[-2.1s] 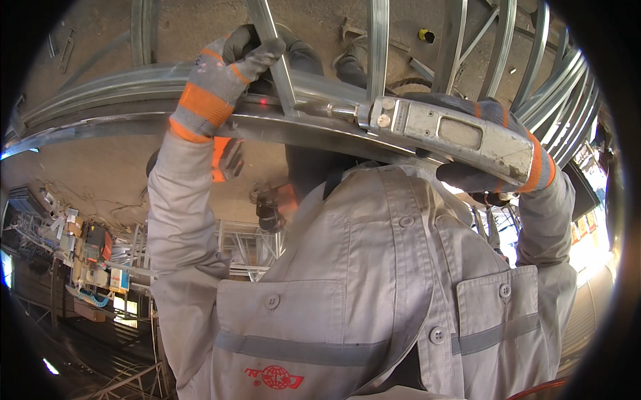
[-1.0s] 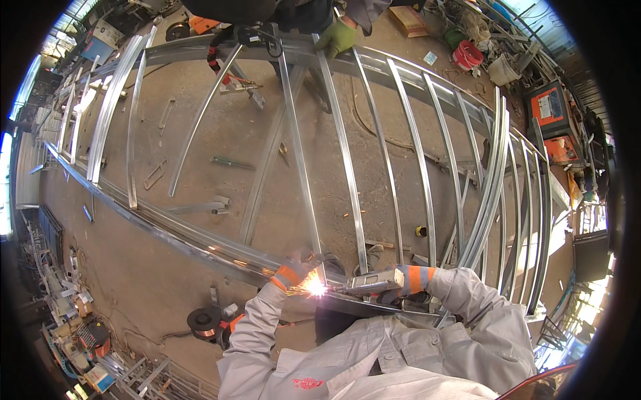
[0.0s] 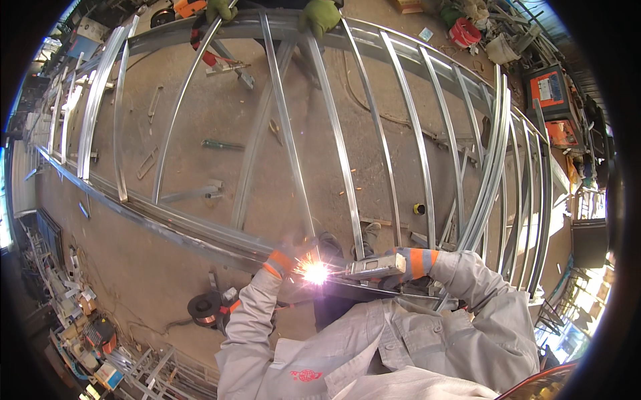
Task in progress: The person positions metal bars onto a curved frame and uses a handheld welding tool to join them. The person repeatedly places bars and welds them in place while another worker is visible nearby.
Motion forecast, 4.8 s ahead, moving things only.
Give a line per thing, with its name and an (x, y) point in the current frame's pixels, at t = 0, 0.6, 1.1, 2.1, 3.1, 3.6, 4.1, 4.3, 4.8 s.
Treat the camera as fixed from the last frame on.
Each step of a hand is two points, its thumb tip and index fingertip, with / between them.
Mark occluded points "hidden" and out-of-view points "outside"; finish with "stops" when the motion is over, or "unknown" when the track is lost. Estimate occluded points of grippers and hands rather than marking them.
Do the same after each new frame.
silver handheld laser welding gun: (373, 267) (381, 267) (417, 251) (390, 269) (385, 270) (384, 268) (413, 284) (469, 300) (488, 296)
square steel bar: (290, 140) (294, 156) stops
left hand: (312, 242)/(311, 238) (308, 241)/(299, 232) (232, 271)/(234, 264) (225, 215)/(219, 206) (224, 217)/(219, 207) (221, 218)/(219, 208) (207, 205)/(202, 196) (349, 213)/(352, 197) (440, 230)/(425, 223)
right hand: (384, 288)/(370, 278) (396, 287)/(379, 274) (422, 279)/(410, 259) (400, 291)/(382, 274) (397, 290)/(378, 270) (398, 289)/(380, 270) (412, 303)/(413, 261) (452, 316)/(476, 289) (470, 309)/(476, 295)

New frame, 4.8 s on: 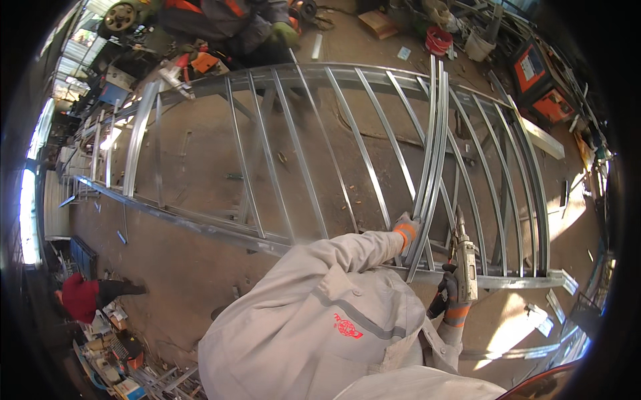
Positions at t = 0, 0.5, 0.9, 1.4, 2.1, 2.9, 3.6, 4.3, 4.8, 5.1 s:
silver handheld laser welding gun: (466, 262) (461, 232) (357, 241) (274, 197) (274, 146) (277, 171) (266, 180) (275, 158) (278, 169) (276, 207)
square steel bar: (431, 150) (372, 144) (278, 166) (235, 151) (236, 197) (234, 197) (224, 163) (249, 207) (252, 212) (253, 221)
left hand: (421, 217)/(409, 216) (340, 215)/(336, 217) (255, 257)/(256, 258) (248, 208)/(252, 216) (236, 207)/(241, 206) (242, 212)/(241, 212) (236, 203)/(247, 206) (249, 211)/(256, 212) (249, 223)/(254, 219) (249, 220)/(256, 222)
right hand: (446, 277)/(452, 264) (446, 252)/(448, 239) (348, 258)/(352, 236) (263, 234)/(275, 198) (269, 177)/(276, 162) (272, 199)/(270, 183) (262, 201)/(260, 179) (272, 185)/(275, 167) (274, 200)/(274, 180) (276, 227)/(270, 211)

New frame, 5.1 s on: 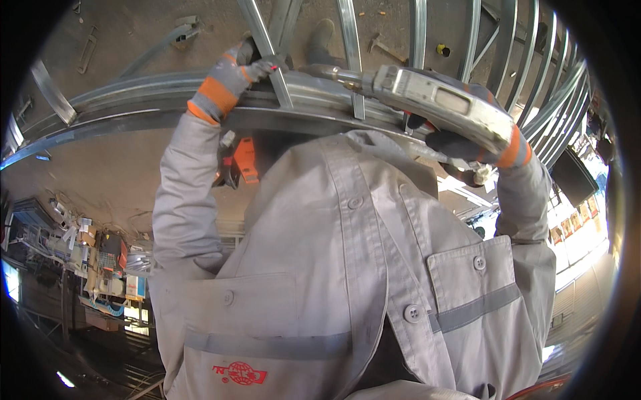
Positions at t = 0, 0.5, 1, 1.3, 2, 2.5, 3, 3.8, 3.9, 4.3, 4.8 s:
silver handheld laser welding gun: (439, 103) (409, 105) (396, 106) (393, 106) (386, 107) (386, 104) (386, 102) (385, 103) (386, 102) (428, 122) (410, 128)
square steel bar: (264, 48) (264, 47) (263, 44) (262, 41) (262, 41) (257, 31) (254, 26) (243, 10) outside outside outside
left hand: (262, 51)/(265, 47) (256, 46)/(266, 48) (265, 52)/(262, 48) (262, 51)/(261, 39) (269, 64)/(255, 39) (276, 64)/(264, 48) (282, 62)/(268, 42) (269, 65)/(260, 54) (268, 65)/(259, 51) (195, 25)/(194, 6) (211, 11)/outside
right hand: (437, 148)/(424, 106) (417, 150)/(397, 115) (406, 147)/(387, 117) (405, 148)/(385, 113) (404, 148)/(378, 111) (399, 145)/(377, 109) (403, 138)/(381, 107) (407, 143)/(381, 108) (407, 141)/(380, 105) (418, 154)/(432, 101) (386, 140)/(421, 106)

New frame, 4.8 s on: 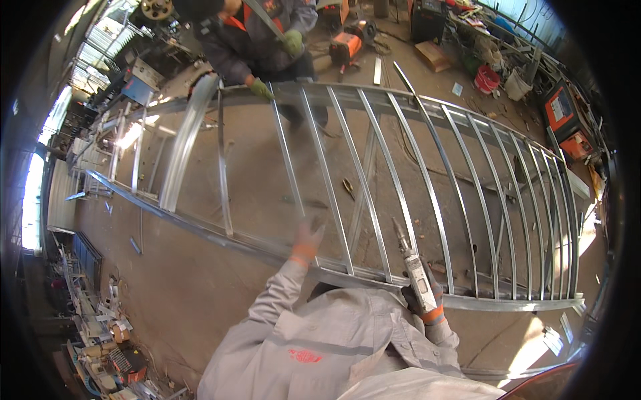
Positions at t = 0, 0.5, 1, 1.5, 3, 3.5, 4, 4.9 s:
silver handheld laser welding gun: (418, 278) (364, 263) (357, 263) (401, 244) (380, 238) (381, 244) (375, 249) (371, 251)
square steel bar: (290, 175) (314, 176) (292, 180) (266, 160) (266, 160) (307, 209) (307, 212) (309, 220)
square steel bar: hidden (190, 58) (190, 58) (190, 58) (278, 209) (280, 218) stops
left hand: (322, 225)/(315, 214) (327, 232)/(326, 230) (308, 202)/(298, 189) (184, 80)/(155, 57) (296, 232)/(293, 217) (322, 249)/(320, 248) stops
right hand: (406, 290)/(420, 263) (357, 279)/(365, 244) (336, 290)/(361, 243) (380, 265)/(394, 224) (384, 258)/(370, 245) (385, 264)/(374, 252) (379, 267)/(368, 257) (374, 269)/(366, 260)

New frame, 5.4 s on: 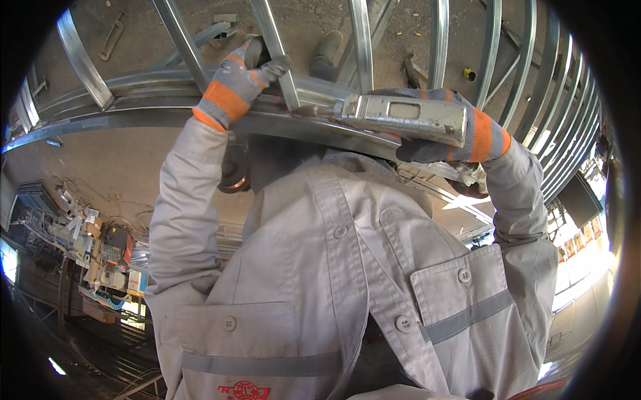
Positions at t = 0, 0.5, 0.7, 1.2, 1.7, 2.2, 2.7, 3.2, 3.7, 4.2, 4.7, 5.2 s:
silver handheld laser welding gun: (401, 115) (401, 116) (399, 117) (398, 117) (400, 120) (403, 123) (435, 124) (342, 80) (334, 83) (333, 90) (325, 89) (334, 91)
square steel bar: (182, 42) (182, 42) (182, 42) (182, 42) (182, 42) (182, 42) (182, 42) (186, 56) (192, 59) (195, 61) (191, 58) (184, 56)
left hand: (284, 66)/(271, 53) (284, 62)/(269, 57) (285, 62)/(262, 57) (275, 66)/(267, 57) (285, 69)/(251, 49) (280, 67)/(251, 51) (188, 48)/(167, 32) (214, 62)/(210, 51) (219, 63)/(214, 52) (223, 64)/(214, 53) (219, 62)/(203, 51) (220, 66)/(201, 46)
right hand: (408, 158)/(392, 130) (410, 158)/(395, 127) (410, 161)/(394, 129) (410, 156)/(393, 121) (408, 160)/(388, 120) (413, 161)/(393, 122) (432, 168)/(406, 101) (366, 144)/(324, 91) (349, 131)/(312, 94) (356, 138)/(318, 103) (347, 139)/(307, 102) (349, 138)/(316, 103)

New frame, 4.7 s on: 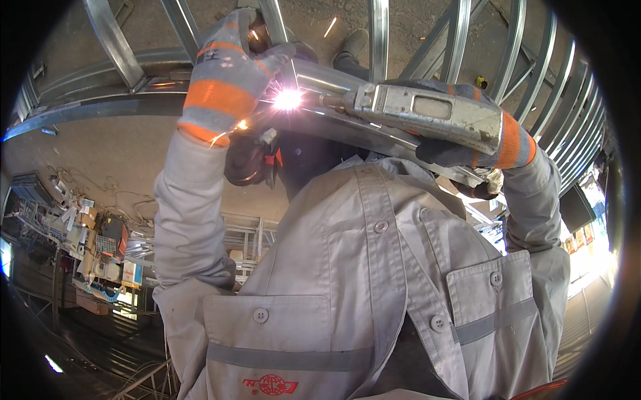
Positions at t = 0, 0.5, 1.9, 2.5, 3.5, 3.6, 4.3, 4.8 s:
silver handheld laser welding gun: (425, 112) (423, 112) (451, 88) (385, 75) (360, 71) (360, 71) (363, 70) (371, 72)
square steel bar: (277, 38) (279, 35) (275, 17) stops
square steel bar: (183, 32) (183, 32) (199, 28) (206, 48) (186, 51) (188, 50) (209, 42) (196, 35)
left hand: (285, 49)/(259, 33) (286, 54)/(264, 25) (208, 32)/(205, 19) (212, 39)/(213, 32) (215, 18)/(220, 9) (217, 20)/(219, 13) (183, 56)/(206, 31) (209, 43)/(221, 20)
right hand: (435, 163)/(409, 122) (429, 159)/(407, 121) (473, 182)/(435, 93) (397, 143)/(349, 81) (391, 128)/(347, 77) (389, 129)/(345, 78) (385, 137)/(341, 86) (393, 138)/(349, 86)

